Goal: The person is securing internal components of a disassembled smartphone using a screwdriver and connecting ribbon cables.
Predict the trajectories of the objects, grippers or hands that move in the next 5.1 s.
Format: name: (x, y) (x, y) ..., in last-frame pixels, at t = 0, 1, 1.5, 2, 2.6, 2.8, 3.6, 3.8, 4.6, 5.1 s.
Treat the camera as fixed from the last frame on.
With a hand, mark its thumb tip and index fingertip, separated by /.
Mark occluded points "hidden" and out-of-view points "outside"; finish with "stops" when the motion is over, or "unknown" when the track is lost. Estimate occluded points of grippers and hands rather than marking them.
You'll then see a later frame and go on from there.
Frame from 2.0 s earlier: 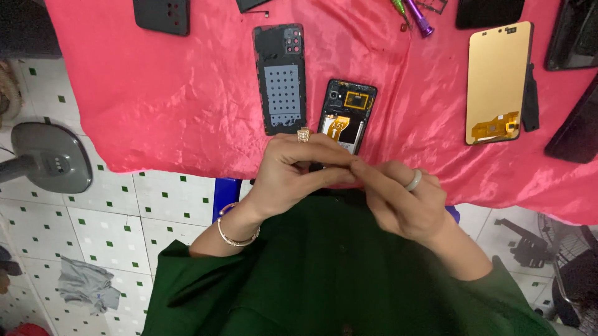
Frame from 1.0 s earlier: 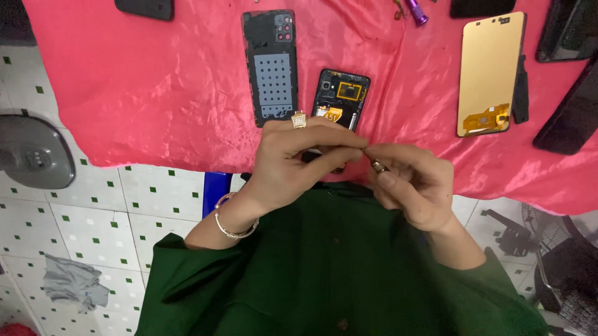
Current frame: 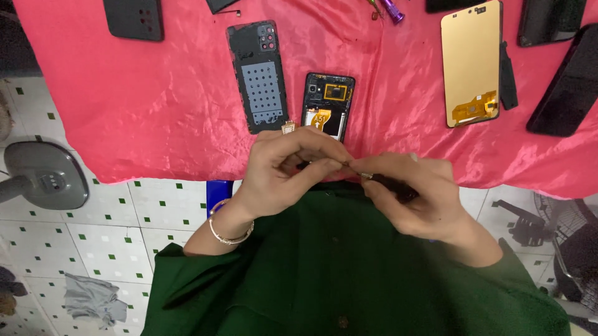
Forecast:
black precision screwdriver: (389, 184) (389, 192) (390, 198) (392, 203) (396, 200) (397, 198) (390, 200) (389, 197) (388, 188) (387, 189)
left hand: (339, 162)/(348, 156) (340, 178)/(346, 172) (346, 182)/(349, 179) (343, 180)/(351, 178) (342, 181)/(351, 180) (342, 184)/(346, 177) (340, 182)/(340, 175) (340, 174)/(341, 168) (340, 168)/(345, 164) (339, 168)/(347, 166)
right hand: (365, 178)/(354, 163) (367, 188)/(353, 177) (368, 195)/(352, 180) (375, 194)/(360, 185) (378, 198)/(360, 187) (379, 198)/(362, 177) (371, 197)/(354, 174) (370, 193)/(353, 175) (366, 185)/(354, 168) (364, 182)/(352, 165)

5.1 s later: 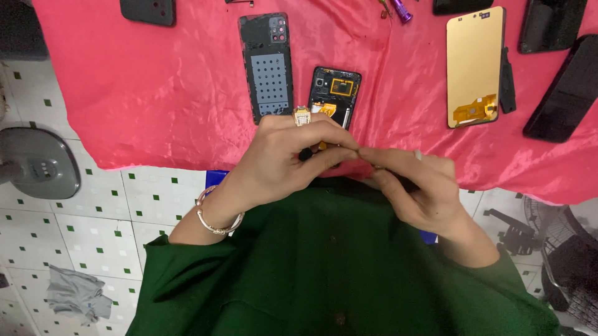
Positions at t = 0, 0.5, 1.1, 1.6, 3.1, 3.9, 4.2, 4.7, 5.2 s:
black precision screwdriver: (396, 176) (399, 179) (406, 185) (396, 177) hidden hidden hidden (421, 166) (370, 144)
thin small phone cable: hidden hidden hidden hidden (363, 170) hidden hidden (346, 149) hidden
left hand: (351, 151)/(360, 149) (357, 160)/(363, 155) (359, 165)/(371, 161) (357, 154)/(372, 155) (354, 166)/(359, 161) (363, 169)/(368, 163) (366, 166)/(368, 160) (362, 157)/(361, 150) (330, 143)/(337, 138)
right hand: (373, 169)/(362, 152) (380, 175)/(375, 145) (384, 182)/(371, 162) (383, 177)/(372, 162) (389, 186)/(392, 169) (403, 178)/(370, 166) (401, 174)/(373, 161) (396, 161)/(391, 148) (343, 147)/(344, 143)

